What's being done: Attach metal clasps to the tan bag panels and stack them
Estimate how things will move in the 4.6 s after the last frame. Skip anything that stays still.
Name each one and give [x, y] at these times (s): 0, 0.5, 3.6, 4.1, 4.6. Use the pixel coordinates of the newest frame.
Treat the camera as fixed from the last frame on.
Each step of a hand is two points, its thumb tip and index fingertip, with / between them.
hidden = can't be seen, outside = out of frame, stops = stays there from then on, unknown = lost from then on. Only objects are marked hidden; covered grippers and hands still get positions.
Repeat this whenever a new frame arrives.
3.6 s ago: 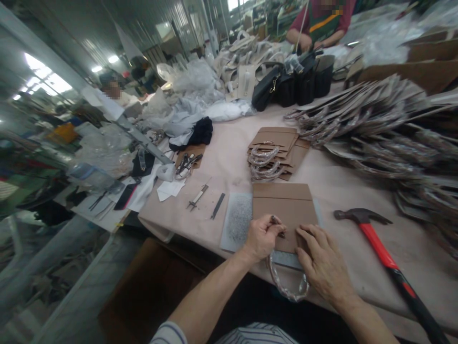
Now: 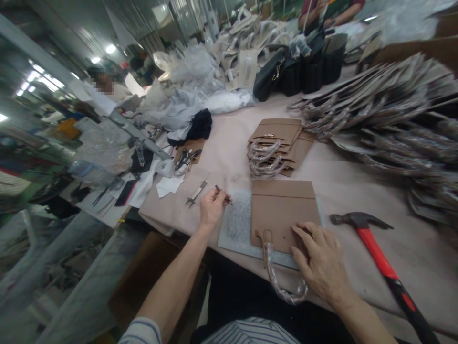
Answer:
small metal punch: [223, 195] [212, 193] [214, 200] stops
left hand: [226, 190]/[227, 195] [212, 195]/[211, 194] unknown

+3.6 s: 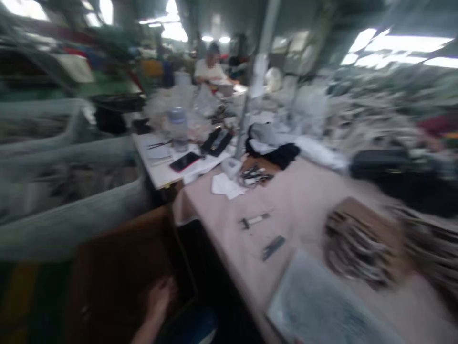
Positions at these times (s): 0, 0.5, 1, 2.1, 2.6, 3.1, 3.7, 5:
tan bag panel with handle: [364, 232] [364, 232] [372, 228] [367, 338] outside outside stops
long metal setting tool: [255, 221] [255, 221] [255, 221] [255, 221] [255, 221] [262, 218] [303, 266] [329, 315]

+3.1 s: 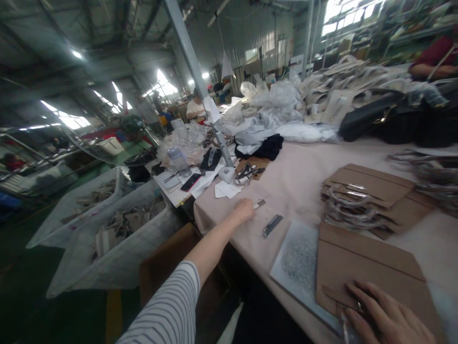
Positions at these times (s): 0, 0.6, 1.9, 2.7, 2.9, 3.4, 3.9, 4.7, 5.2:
long metal setting tool: [256, 205] [284, 229] [310, 259] [312, 260] [311, 258] [318, 265] [316, 264] [322, 269] [327, 267]
left hand: [252, 213]/[250, 208] [294, 232]/[288, 232] [326, 273]/[322, 269] [328, 274]/[325, 270] [329, 273]/[323, 269] [335, 281]/[331, 276] [333, 279]/[330, 276] [337, 281]/[335, 279] [339, 282]/[339, 281]

